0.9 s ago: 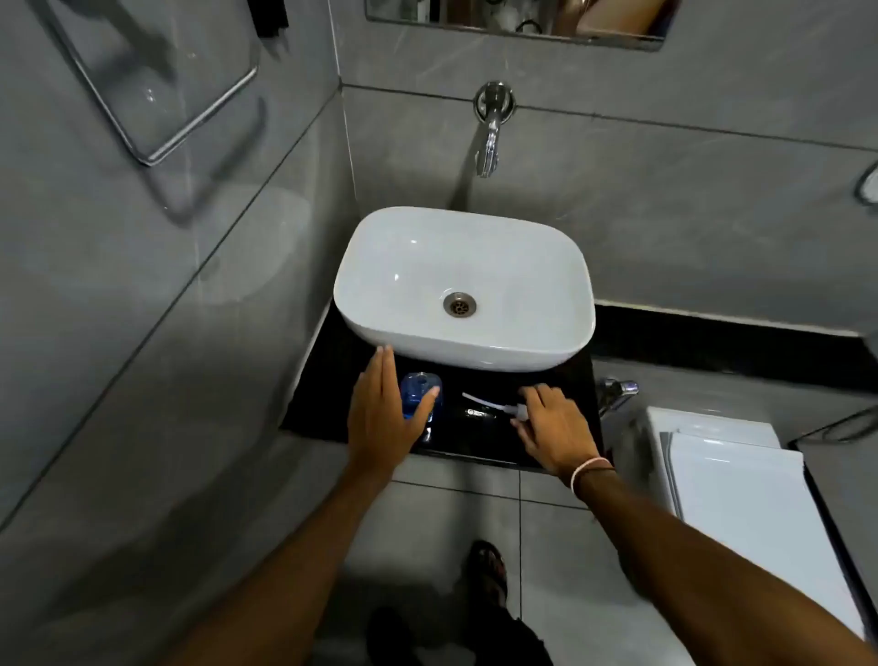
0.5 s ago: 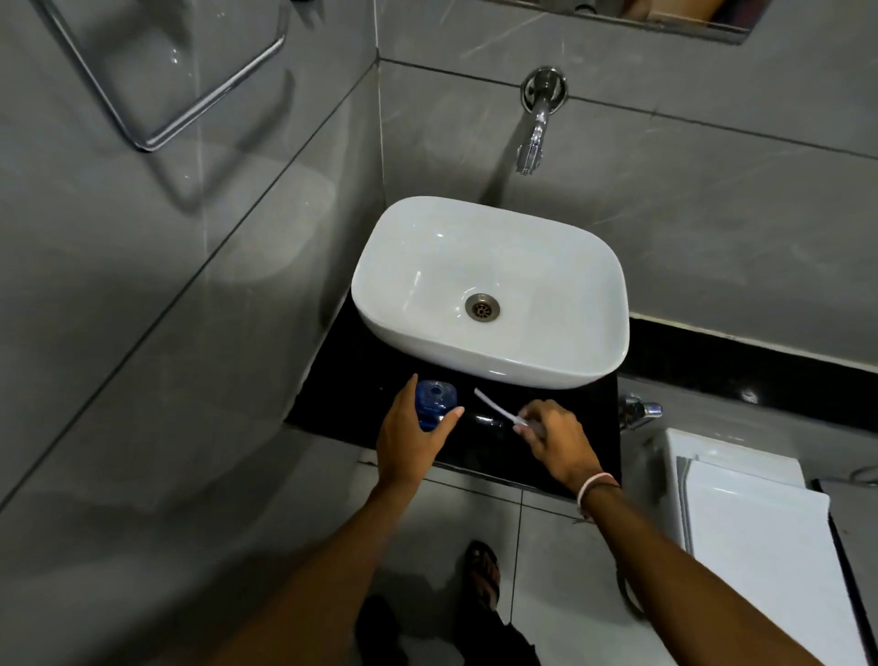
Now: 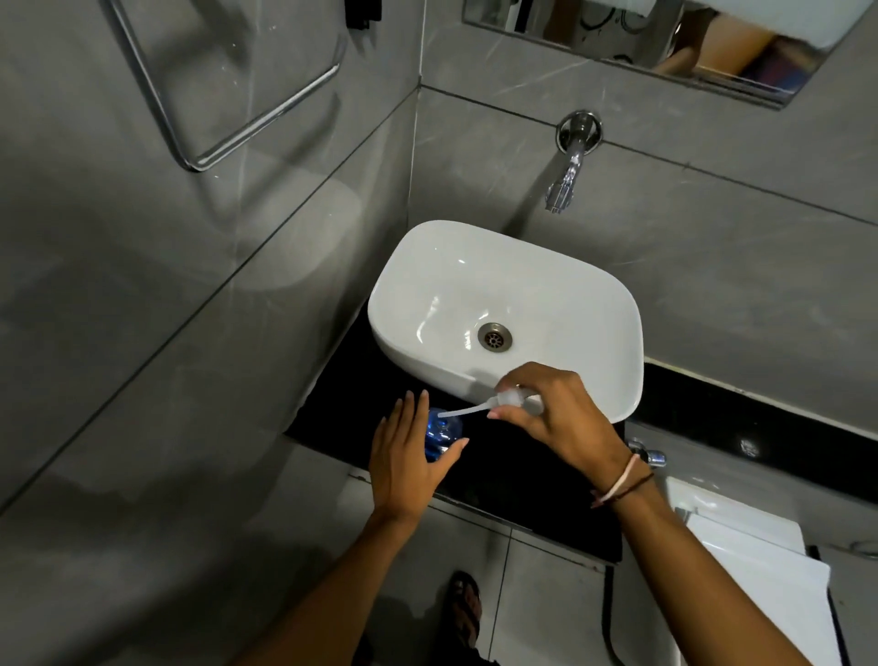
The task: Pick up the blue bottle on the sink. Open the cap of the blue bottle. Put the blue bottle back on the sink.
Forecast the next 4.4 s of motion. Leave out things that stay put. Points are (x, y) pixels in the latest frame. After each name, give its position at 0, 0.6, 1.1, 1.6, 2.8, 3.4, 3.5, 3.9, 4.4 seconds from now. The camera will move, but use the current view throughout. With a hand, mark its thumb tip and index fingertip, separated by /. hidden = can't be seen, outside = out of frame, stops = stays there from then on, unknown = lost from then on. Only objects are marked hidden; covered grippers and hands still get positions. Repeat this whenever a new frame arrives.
white pump cap with dip tube: (510, 400) (442, 418) stops
left hand: (465, 442)/(422, 398) (462, 439)/(421, 404) (464, 445)/(422, 399) (460, 444)/(425, 400) (455, 452)/(426, 401) (449, 452)/(426, 403) (450, 452)/(426, 404) stops
right hand: (489, 409)/(496, 395) (451, 420)/(430, 402) (445, 432)/(446, 406) (444, 433)/(449, 410) (434, 431)/(434, 409) (429, 429)/(439, 397) (435, 430)/(455, 375) (430, 427)/(444, 404) (432, 438)/(447, 414)

